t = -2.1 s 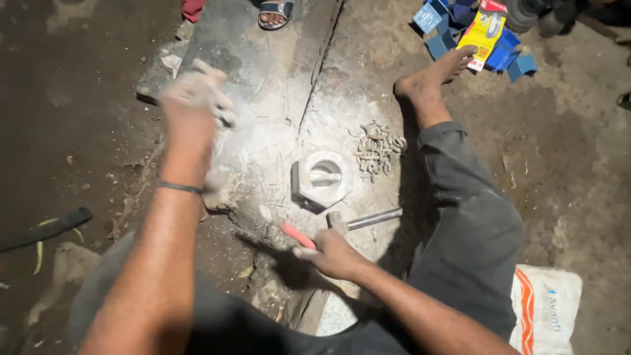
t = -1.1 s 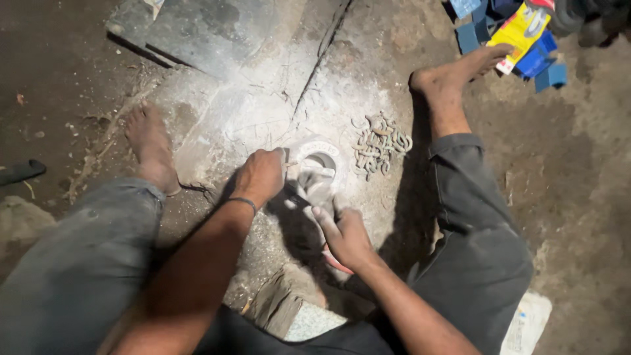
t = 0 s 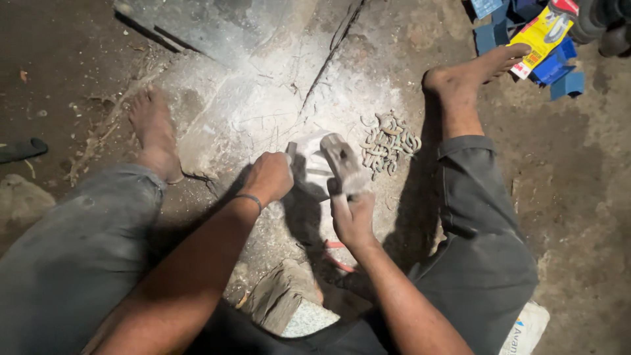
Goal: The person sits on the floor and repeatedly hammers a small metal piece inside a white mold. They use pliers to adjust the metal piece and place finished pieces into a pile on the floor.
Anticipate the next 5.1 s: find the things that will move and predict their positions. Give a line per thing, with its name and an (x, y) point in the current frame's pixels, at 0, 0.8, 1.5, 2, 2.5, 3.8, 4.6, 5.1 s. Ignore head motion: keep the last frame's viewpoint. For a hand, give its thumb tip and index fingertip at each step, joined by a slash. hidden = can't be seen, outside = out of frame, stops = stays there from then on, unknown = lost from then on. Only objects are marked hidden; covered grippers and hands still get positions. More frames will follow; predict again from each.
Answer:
metal-handled hammer: (345, 179) (330, 180) (320, 183) (318, 184) (327, 179) (320, 188) (313, 231) (313, 231)
small flat metal piece: hidden hidden hidden (299, 165) hidden (300, 163) (342, 178) (330, 160)
left hand: (285, 169)/(286, 170) (286, 164)/(284, 168) (288, 163)/(285, 162) (289, 165)/(289, 168) (287, 167)/(288, 168) (281, 157)/(292, 155) (295, 180)/(286, 167) (283, 114)/(264, 98)
right hand: (330, 181)/(332, 200) (320, 189)/(323, 206) (314, 191)/(322, 198) (310, 190)/(320, 200) (316, 186)/(319, 198) (313, 199)/(330, 206) (345, 186)/(349, 177) (329, 175)/(334, 173)

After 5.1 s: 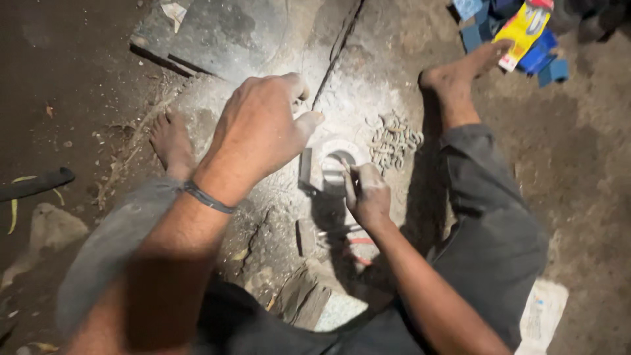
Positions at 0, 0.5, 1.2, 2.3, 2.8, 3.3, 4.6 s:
red-handled pliers: (355, 248) (355, 248) (351, 241) (384, 170) (402, 163) (414, 149) (395, 173)
small flat metal piece: (345, 166) (357, 139) (359, 95) (353, 114) (365, 122) (365, 128) (343, 115)
left hand: (314, 119)/(296, 106) (368, 143)/(376, 136) (369, 100)/(370, 106) (359, 116)/(361, 106) (364, 129)/(368, 119) (357, 139)/(365, 131) (337, 96)/(349, 103)
right hand: (346, 180)/(349, 178) (368, 152)/(357, 136) (344, 243)/(350, 242) (368, 196)/(368, 211) (389, 191)/(395, 165) (422, 175)/(431, 154) (381, 203)/(389, 218)

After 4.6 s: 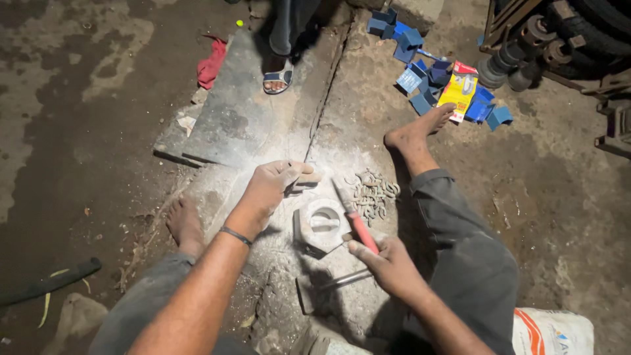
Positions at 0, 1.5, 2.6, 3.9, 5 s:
red-handled pliers: (354, 217) (310, 305) (329, 275) stops
metal-handled hammer: (329, 286) (329, 286) (329, 286) (329, 286) (322, 307)
left hand: (299, 167)/(311, 170) (190, 96)/(203, 100) (329, 222)/(336, 186) (330, 205)/(324, 184) (301, 195)/(295, 189)
right hand: (350, 245)/(363, 259) (307, 325)/(324, 335) (439, 177)/(435, 171) (398, 220)/(401, 224) (331, 313)/(330, 304)

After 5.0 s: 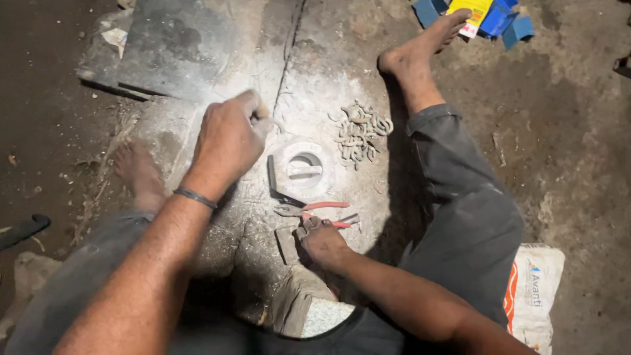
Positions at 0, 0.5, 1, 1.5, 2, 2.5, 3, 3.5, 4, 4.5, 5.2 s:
metal-handled hammer: (300, 240) (298, 232) (317, 188) (346, 175) (350, 172) (347, 170) (348, 163) (358, 155) (341, 234) stops
small curved metal piece: (272, 122) (266, 156) (273, 172) (278, 173) (279, 176) (282, 176) (263, 161) hidden hidden hidden hidden
left hand: (268, 125)/(259, 118) (263, 160)/(262, 159) (264, 172)/(264, 169) (263, 169)/(265, 169) (268, 169)/(271, 170) (265, 165)/(277, 160) (256, 166)/(265, 155) (256, 164)/(262, 157) (257, 163)/(263, 155) (263, 131)/(267, 125) (253, 147)/(257, 142)
right hand: (308, 245)/(307, 236) (301, 244)/(304, 235) (309, 204)/(318, 207) (323, 199)/(328, 213) (322, 195)/(326, 200) (312, 188)/(320, 205) (316, 180)/(322, 197) (347, 180)/(353, 183) (312, 213)/(316, 205) (277, 132)/(290, 135) (268, 77)/(275, 80)

